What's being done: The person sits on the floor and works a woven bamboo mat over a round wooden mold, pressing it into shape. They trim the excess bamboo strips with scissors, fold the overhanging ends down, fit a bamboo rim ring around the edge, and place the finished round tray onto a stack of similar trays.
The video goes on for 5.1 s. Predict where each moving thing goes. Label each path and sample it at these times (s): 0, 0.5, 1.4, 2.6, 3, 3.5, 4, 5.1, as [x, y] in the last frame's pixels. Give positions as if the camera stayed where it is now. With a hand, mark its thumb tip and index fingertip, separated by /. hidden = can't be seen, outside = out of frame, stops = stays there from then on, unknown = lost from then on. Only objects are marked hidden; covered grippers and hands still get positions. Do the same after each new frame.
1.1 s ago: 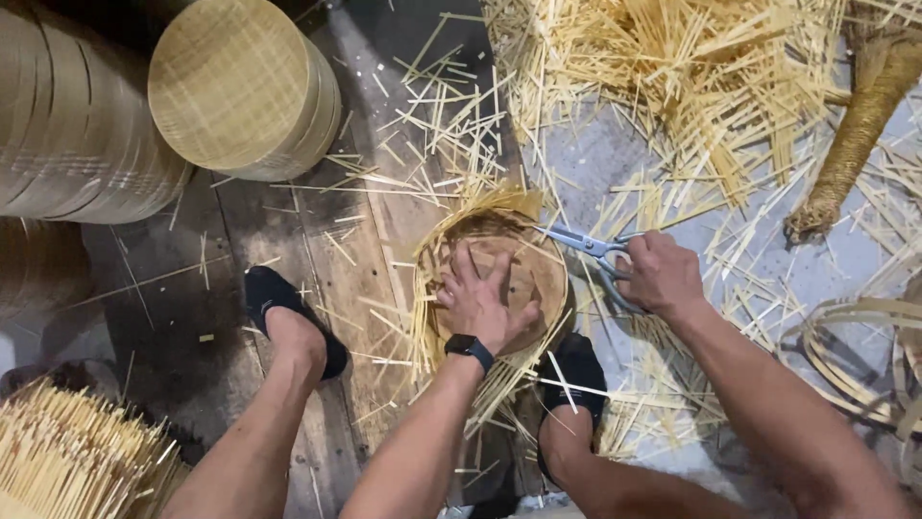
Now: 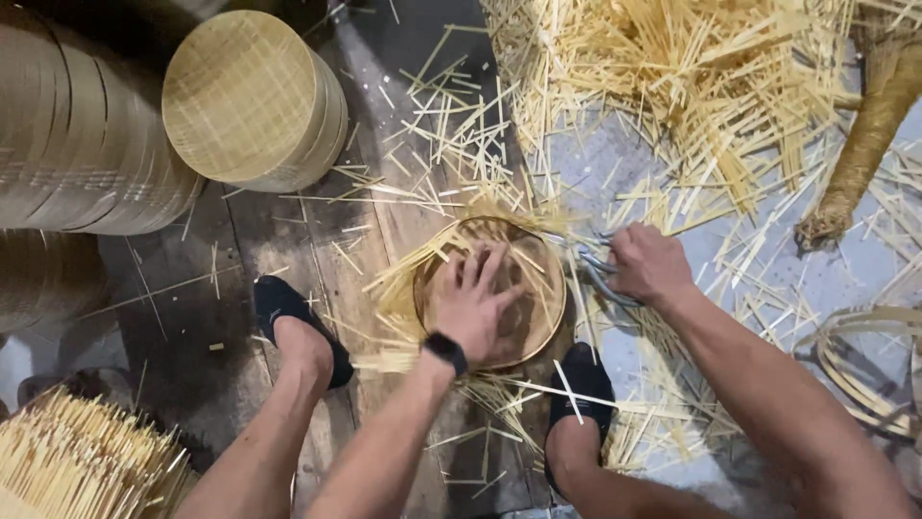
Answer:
blue-gray metal scissors: [594, 252] [598, 247] [595, 250] [593, 249] [593, 252] [584, 255] [629, 221] [673, 212]
round woven bamboo tray: [487, 293] [491, 293] [498, 295] [498, 301] [497, 301] [494, 304] stops
bunch of bamboo strip offcuts: hidden [581, 243] [606, 244] [557, 225] [577, 226] [594, 231] [612, 169] hidden
left hand: [513, 349]/[527, 290] [520, 312]/[461, 257] [503, 334]/[496, 259] [542, 322]/[503, 268] [538, 331]/[517, 268] [511, 348]/[524, 300] [501, 362]/[524, 318] [432, 277]/[427, 281]
right hand: [608, 264]/[619, 247] [613, 265]/[620, 242] [618, 265]/[623, 249] [620, 262]/[626, 247] [630, 270]/[632, 254] [607, 278]/[623, 251] [638, 249]/[657, 238] [564, 311]/[571, 307]

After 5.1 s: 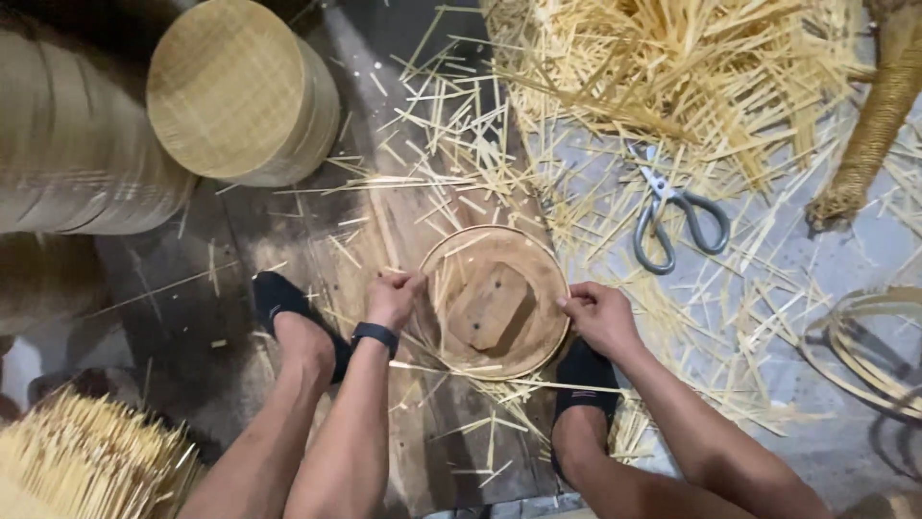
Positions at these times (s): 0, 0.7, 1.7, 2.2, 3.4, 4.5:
round wooden mold with block handle: [490, 303] [486, 273] [496, 273] [518, 280] [527, 305] [503, 271]
round woven bamboo tray: [490, 303] [486, 273] [475, 264] [494, 265] [464, 262] [198, 67]
left hand: [426, 270]/[422, 274] [441, 312]/[450, 305] [447, 325]/[428, 273] [468, 304]/[458, 257] [372, 218]/[377, 215] [260, 162]/[265, 135]
right hand: [560, 303]/[567, 298] [551, 301]/[548, 311] [527, 284]/[546, 249] [536, 282]/[520, 273] [556, 320]/[541, 313] [569, 323]/[558, 323]

